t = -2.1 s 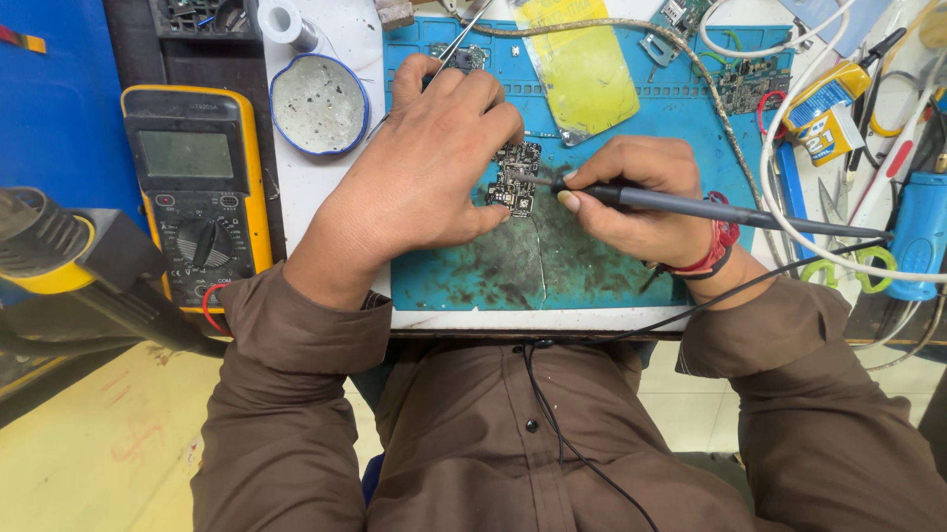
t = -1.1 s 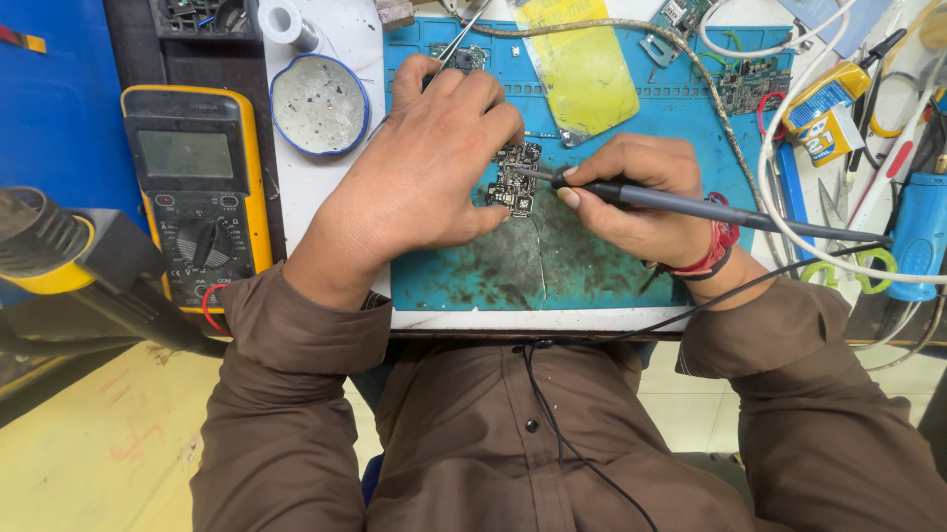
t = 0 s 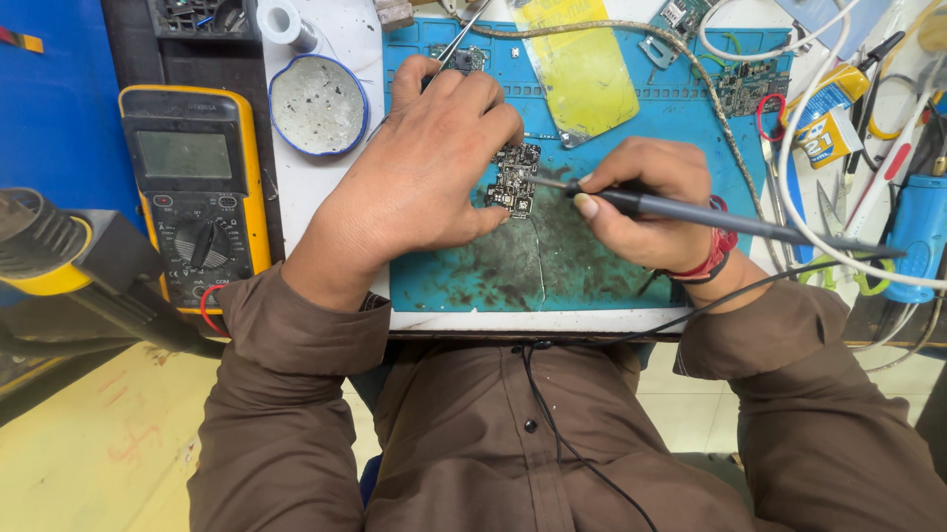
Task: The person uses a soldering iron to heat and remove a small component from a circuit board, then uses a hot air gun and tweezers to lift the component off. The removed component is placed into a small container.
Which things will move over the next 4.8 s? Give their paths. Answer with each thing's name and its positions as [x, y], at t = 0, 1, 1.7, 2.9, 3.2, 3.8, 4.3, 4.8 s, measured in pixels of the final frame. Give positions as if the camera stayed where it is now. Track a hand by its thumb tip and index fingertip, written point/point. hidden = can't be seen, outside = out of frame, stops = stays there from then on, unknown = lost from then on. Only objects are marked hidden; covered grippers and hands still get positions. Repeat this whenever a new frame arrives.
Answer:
grey soldering iron: [710, 217] [672, 245] stops
right hand: [581, 199]/[590, 184] [555, 218]/[570, 199] [554, 214]/[568, 197] [559, 211]/[571, 198] stops

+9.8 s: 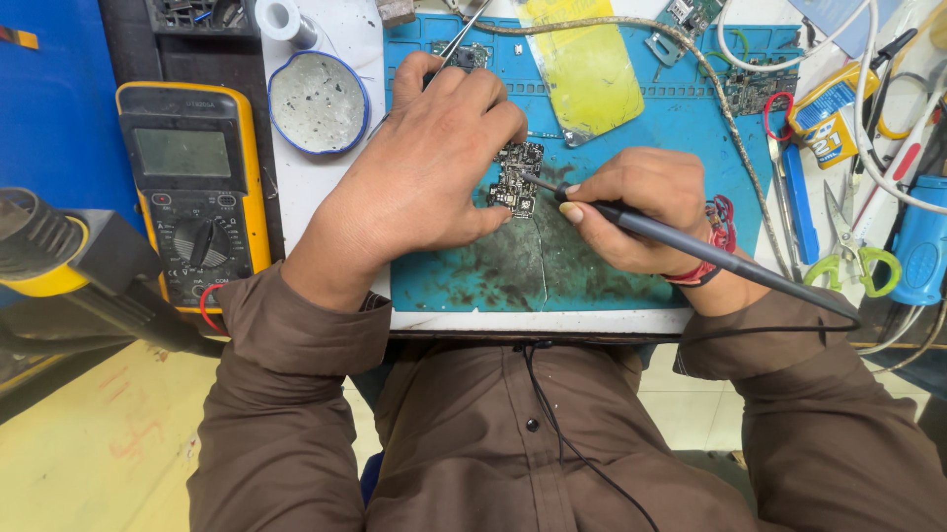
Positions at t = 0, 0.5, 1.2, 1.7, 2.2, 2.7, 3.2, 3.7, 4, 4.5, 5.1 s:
grey soldering iron: [681, 239] [680, 238] [683, 243] [683, 241] [679, 241] [680, 242] [678, 242] [730, 183] [711, 185] [692, 222] [689, 223]
right hand: [567, 204]/[578, 197] [565, 208]/[578, 197] [566, 210]/[579, 199] [567, 210]/[579, 201] [565, 211]/[575, 201] [563, 213]/[572, 200] [565, 213]/[574, 200] [623, 170]/[627, 167] [598, 177]/[599, 171] [569, 202]/[583, 190] [565, 204]/[578, 190]

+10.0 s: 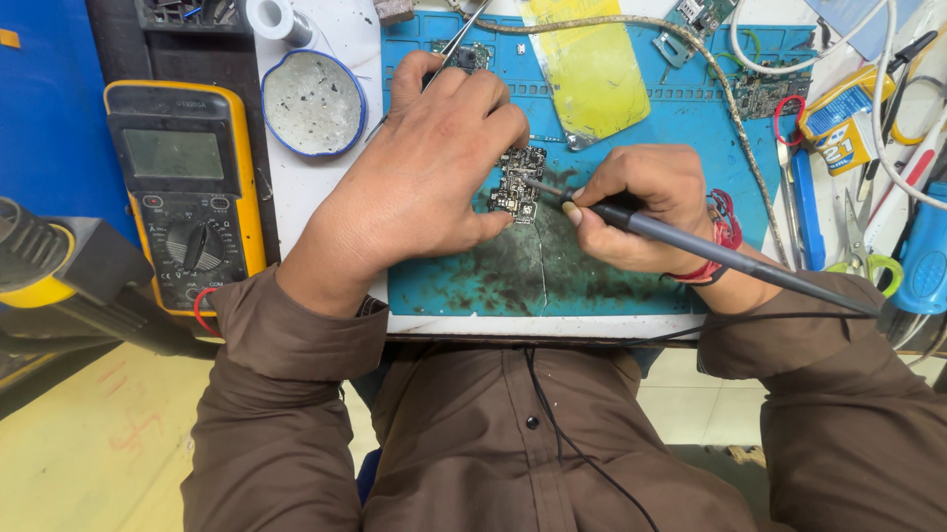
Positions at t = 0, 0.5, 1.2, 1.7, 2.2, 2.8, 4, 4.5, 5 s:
left hand: [500, 224]/[514, 141] [501, 224]/[512, 141] [502, 224]/[513, 139] [502, 223]/[513, 139] [503, 224]/[514, 139] [501, 222]/[512, 140] [523, 407]/[521, 319] [335, 335]/[249, 291] [339, 332]/[254, 312]

